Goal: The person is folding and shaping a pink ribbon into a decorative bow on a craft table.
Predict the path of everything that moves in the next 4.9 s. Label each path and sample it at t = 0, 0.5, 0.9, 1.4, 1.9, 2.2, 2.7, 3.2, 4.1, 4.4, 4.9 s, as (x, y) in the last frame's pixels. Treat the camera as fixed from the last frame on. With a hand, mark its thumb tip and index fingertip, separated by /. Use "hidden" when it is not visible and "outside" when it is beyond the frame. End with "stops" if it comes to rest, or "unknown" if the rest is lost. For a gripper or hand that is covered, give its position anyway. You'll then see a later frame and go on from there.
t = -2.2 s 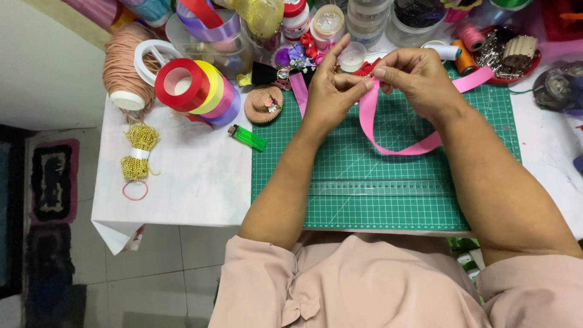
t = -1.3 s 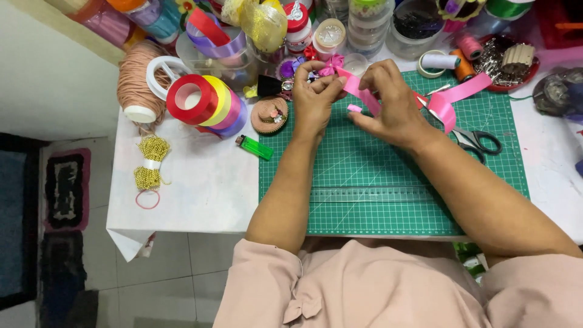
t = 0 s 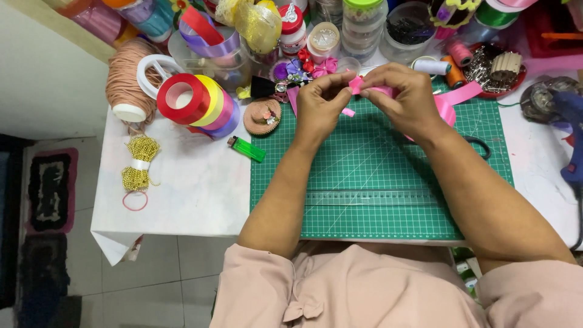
long pink satin ribbon: (381, 90) (389, 84) stops
left hand: (353, 90)/(354, 71) (361, 93)/(363, 79) (362, 95)/(366, 81) (362, 94)/(366, 80) (368, 93)/(366, 79) (367, 94)/(365, 78) stops
right hand: (361, 91)/(360, 88) (365, 87)/(372, 85) (363, 88)/(374, 87) (366, 86)/(375, 87) (364, 86)/(375, 86) (365, 85)/(376, 86) (363, 94)/(371, 85) (366, 94)/(371, 83) (364, 98)/(367, 95) (362, 93)/(369, 92) (361, 91)/(373, 92)

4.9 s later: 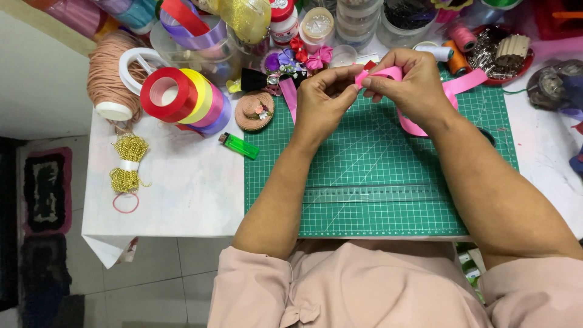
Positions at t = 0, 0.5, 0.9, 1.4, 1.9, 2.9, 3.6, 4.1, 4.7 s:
long pink satin ribbon: (390, 73) (390, 72) (390, 72) (390, 70) (377, 65) (349, 86) (349, 90) (380, 81) (384, 111)
left hand: (360, 86)/(361, 67) (359, 82)/(362, 66) (362, 87)/(361, 67) (360, 89)/(360, 69) (347, 94)/(347, 72) (349, 90)/(351, 73) (352, 90)/(354, 76) (354, 92)/(342, 47) (351, 94)/(347, 42)
right hand: (358, 81)/(371, 81) (357, 79)/(371, 79) (358, 82)/(372, 79) (366, 74)/(375, 64) (405, 54)/(402, 36) (355, 82)/(351, 87) (350, 90)/(354, 86) (354, 84)/(356, 81) (355, 83)/(356, 73)

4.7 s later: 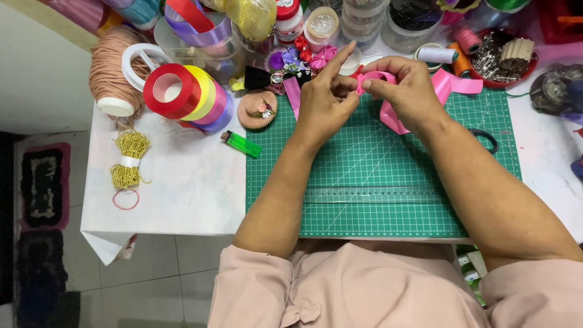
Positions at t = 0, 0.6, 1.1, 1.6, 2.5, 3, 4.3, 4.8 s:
long pink satin ribbon: (388, 111) (389, 112) (387, 110) (383, 108) (387, 109) (397, 116) (359, 77) (361, 77)
left hand: (355, 94)/(352, 42) (356, 94)/(353, 43) (361, 84)/(362, 76) (360, 85)/(361, 76) (366, 82)/(365, 78) (369, 89)/(368, 88) (359, 75)/(358, 74) (355, 74)/(356, 72)
right hand: (359, 83)/(361, 73) (362, 85)/(363, 85) (365, 76)/(365, 75) (365, 76)/(365, 74) (365, 78)/(365, 76) (367, 81)/(368, 81) (365, 74)/(362, 72) (373, 68)/(360, 70)

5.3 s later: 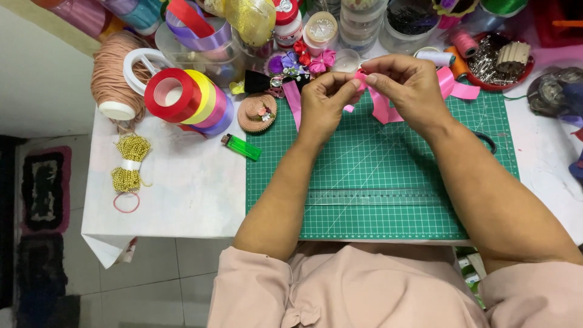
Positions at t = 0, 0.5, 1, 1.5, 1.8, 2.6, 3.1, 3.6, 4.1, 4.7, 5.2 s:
long pink satin ribbon: (381, 108) (386, 114) (386, 114) (384, 113) (388, 112) (392, 114) (392, 113) (390, 111) (387, 113) (374, 88) (377, 81)
left hand: (359, 82)/(360, 79) (365, 88)/(367, 89) (366, 90)/(358, 66) (371, 97)/(368, 78) (374, 104)/(372, 82) (375, 105)/(373, 91) (375, 95)/(368, 95) (370, 90)/(366, 81) (369, 95)/(367, 90) (357, 84)/(358, 80) (361, 83)/(361, 79)
right hand: (365, 77)/(363, 67) (363, 81)/(368, 84) (364, 86)/(362, 87) (368, 80)/(372, 88) (375, 80)/(376, 84) (377, 86)/(376, 87) (374, 80)/(378, 84) (373, 77)/(376, 81) (365, 85)/(370, 92) (355, 95)/(358, 85) (360, 84)/(363, 88)

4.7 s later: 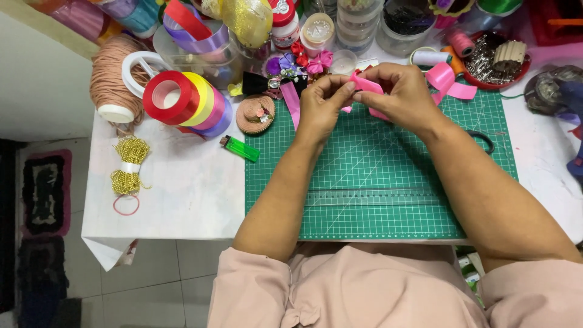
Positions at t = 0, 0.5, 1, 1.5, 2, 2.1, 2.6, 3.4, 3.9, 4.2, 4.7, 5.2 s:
long pink satin ribbon: (372, 88) (374, 82) (374, 84) (378, 121) (380, 122) (381, 122) (382, 115) (367, 110) (375, 110) (378, 111) (381, 110) (374, 111)
left hand: (355, 85)/(355, 81) (358, 84)/(358, 79) (358, 83)/(360, 77) (369, 102)/(372, 103) (371, 108)/(374, 108) (372, 109)/(374, 109) (366, 95)/(368, 92) (353, 75)/(351, 72) (355, 80)/(355, 74) (352, 80)/(351, 76) (356, 81)/(355, 71) (357, 82)/(358, 70)
right hand: (352, 96)/(355, 85) (357, 84)/(361, 89) (355, 92)/(363, 88) (373, 91)/(365, 89) (372, 96)/(366, 97) (371, 97)/(366, 98) (366, 79)/(361, 81) (355, 78)/(357, 85) (359, 79)/(364, 87) (354, 83)/(368, 82) (363, 73)/(363, 69) (368, 74)/(364, 69)

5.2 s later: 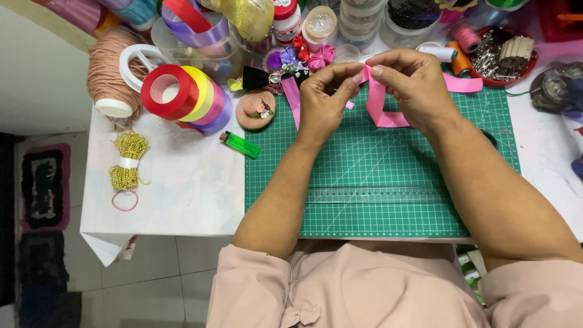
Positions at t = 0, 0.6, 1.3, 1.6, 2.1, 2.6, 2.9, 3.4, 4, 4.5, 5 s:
left hand: (360, 78)/(361, 66) (365, 80)/(363, 70) (365, 80)/(362, 67) (364, 79)/(363, 68) (366, 82)/(359, 75) (366, 80)/(356, 73) (368, 81)/(354, 74) (367, 83)/(353, 69) (362, 80)/(344, 62) stops
right hand: (371, 69)/(367, 64) (366, 76)/(368, 68) (365, 78)/(369, 71) (364, 79)/(368, 71) (365, 78)/(370, 67) (365, 79)/(367, 73) (364, 76)/(364, 61) (362, 78)/(366, 75) (361, 80)/(377, 72) (362, 78)/(360, 72) (362, 75)/(362, 73)

